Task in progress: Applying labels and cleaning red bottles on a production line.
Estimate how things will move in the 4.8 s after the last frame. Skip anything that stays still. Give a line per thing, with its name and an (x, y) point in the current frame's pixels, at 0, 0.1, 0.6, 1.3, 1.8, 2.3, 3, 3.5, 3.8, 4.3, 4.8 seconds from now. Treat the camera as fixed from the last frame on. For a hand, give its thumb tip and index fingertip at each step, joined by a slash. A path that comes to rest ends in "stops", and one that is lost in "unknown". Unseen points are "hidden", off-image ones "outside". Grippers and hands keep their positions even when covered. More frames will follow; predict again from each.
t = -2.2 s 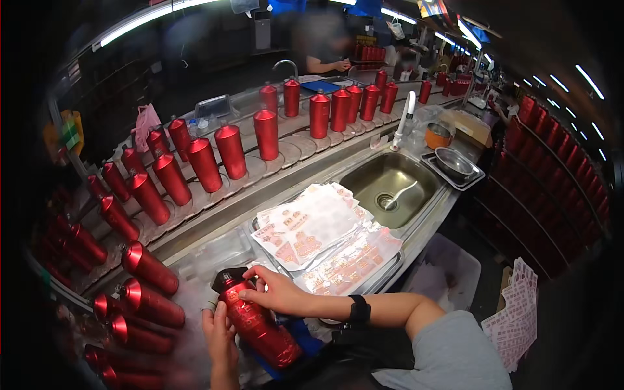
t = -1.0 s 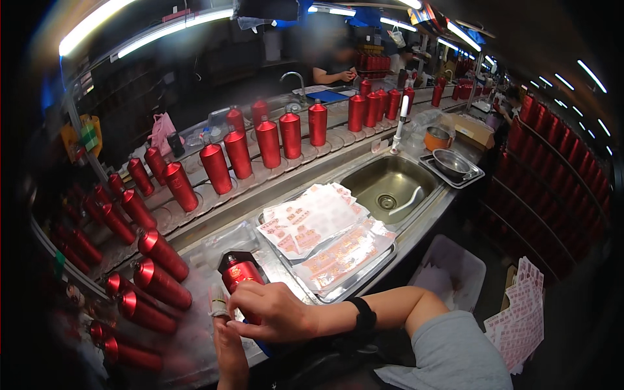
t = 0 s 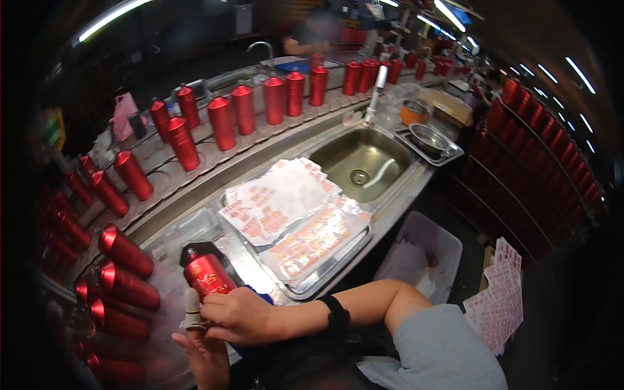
red bottle with gold lettering: (212, 283) (212, 283) (212, 283) (219, 296) (214, 293) stops
left hand: (165, 332)/(195, 296) (168, 332)/(198, 294) (201, 342)/(187, 297) (198, 282)/(195, 269) (215, 293)/(199, 279) (210, 291)/(197, 276) (203, 279)/(198, 270) (197, 271)/(192, 263) (193, 269)/(191, 263) (192, 263)/(194, 260) (199, 277)/(195, 270)
right hand: (210, 335)/(209, 319) (215, 331)/(217, 319) (227, 343)/(224, 335) (219, 271)/(231, 266) (223, 290)/(231, 264) (222, 283)/(229, 262) (212, 276)/(226, 258) (208, 270)/(225, 256) (207, 267)/(223, 255) (205, 259)/(222, 254) (208, 274)/(223, 257)

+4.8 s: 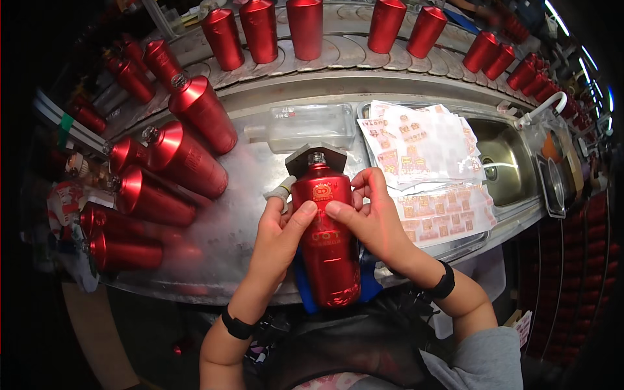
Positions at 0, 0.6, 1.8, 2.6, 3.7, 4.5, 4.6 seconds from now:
left hand: (313, 203)/(300, 183) (324, 212)/(301, 182) (325, 242)/(297, 205) (343, 253)/(307, 203) (335, 238)/(316, 206) (330, 213)/(303, 184) (330, 212)/(304, 184)
right hand: (329, 205)/(354, 186) (341, 212)/(354, 188) (352, 227)/(353, 204) (353, 239)/(364, 201) (347, 237)/(363, 197) (348, 216)/(361, 191) (347, 215)/(361, 190)

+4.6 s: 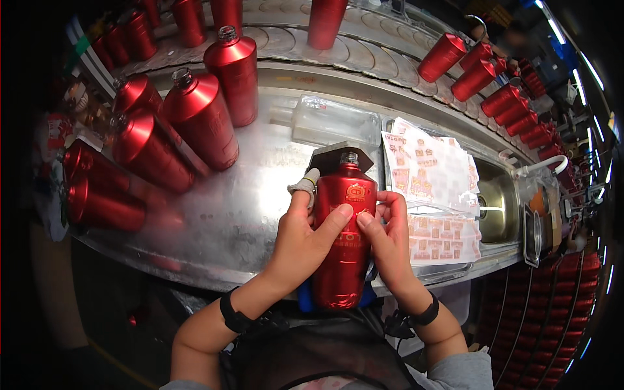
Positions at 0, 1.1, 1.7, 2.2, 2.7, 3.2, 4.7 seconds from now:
left hand: (347, 208)/(320, 176) (345, 185)/(327, 161) (341, 179)/(330, 164) (345, 181)/(336, 171) (344, 186)/(331, 167) (342, 194)/(323, 168) (349, 229)/(320, 194)
right hand: (359, 215)/(373, 195) (361, 194)/(372, 186) (363, 185)/(368, 182) (367, 184)/(366, 178) (365, 186)/(362, 179) (362, 188)/(362, 181) (361, 237)/(370, 203)

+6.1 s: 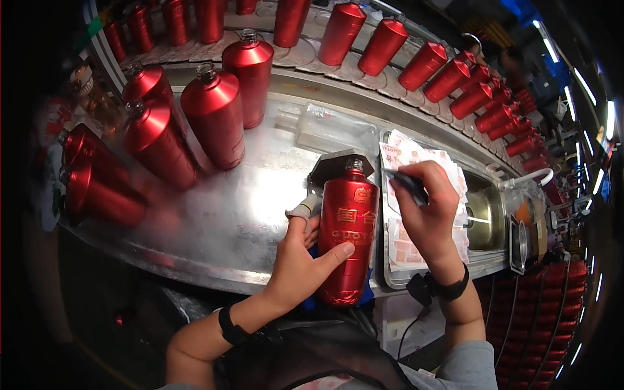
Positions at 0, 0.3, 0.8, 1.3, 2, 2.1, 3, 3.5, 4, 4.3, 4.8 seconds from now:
red bottle with gold lettering: (347, 237) (343, 237) (338, 232) (333, 228) (334, 228) (339, 228) (349, 231) (346, 228) stops
blue squeegee: (407, 185) (363, 280) (375, 186) (328, 248) (364, 222) (384, 221) (374, 238) (379, 244) (381, 240) (381, 241) (350, 263)
left hand: (349, 244)/(321, 207) (324, 228)/(311, 195) unknown
right hand: (388, 194)/(393, 182) (363, 271)/(360, 261) (361, 197)/(366, 181) (344, 255)/(338, 242) (368, 210)/(380, 214) (377, 208)/(387, 214) (371, 225)/(381, 228) (378, 232)/(386, 232) (383, 229)/(390, 227) (378, 233)/(388, 223) (360, 273)/(358, 268)

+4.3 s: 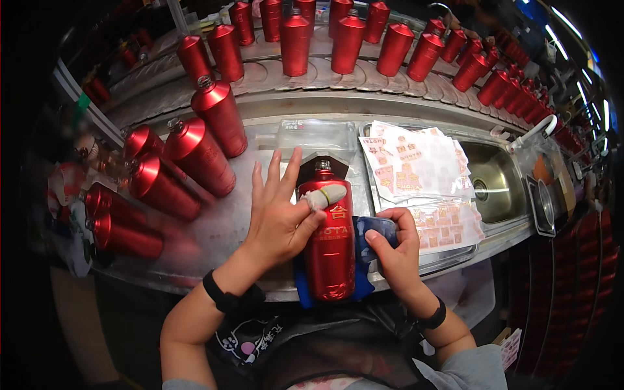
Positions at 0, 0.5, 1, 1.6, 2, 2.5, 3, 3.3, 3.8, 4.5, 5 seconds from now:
blue squeegee: (373, 237) (337, 265) (378, 253) (465, 260) (473, 254) (490, 223) (496, 225) (436, 263) (370, 263) hidden hidden
small square gold decal: hidden hidden hidden (469, 229) (471, 230) (485, 205) (490, 203) (399, 267) (334, 268) (338, 260) (338, 260)
left hand: (324, 212)/(328, 190) (304, 228)/(299, 197) (304, 236)/(296, 203) (287, 240)/(289, 218) (286, 240)/(288, 218) (286, 237)/(290, 217) (327, 284)/(293, 221) (328, 289)/(301, 231) (333, 267)/(304, 221) unknown
right hand: (368, 229)/(378, 217) (351, 272)/(343, 268) (386, 253)/(387, 236) (465, 240)/(475, 243) (475, 233)/(481, 233) (490, 202)/(494, 205) (488, 199)/(493, 201) (411, 262)/(416, 259) (345, 259)/(354, 253) (343, 273)/(364, 255) (344, 273)/(364, 255)

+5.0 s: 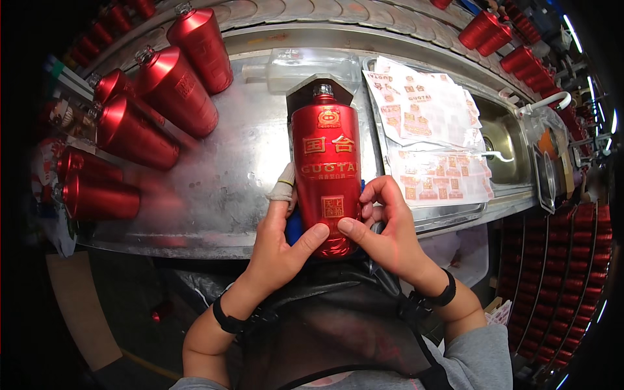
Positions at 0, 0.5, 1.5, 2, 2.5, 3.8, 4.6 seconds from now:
blue squeegee: hidden hidden hidden hidden (386, 253) (380, 188) (346, 256)
right hand: (340, 223)/(363, 202) (338, 225)/(361, 201) (335, 212)/(362, 200) (336, 221)/(363, 203) (355, 210)/(365, 205) (367, 205)/(361, 187) (343, 262)/(336, 247)

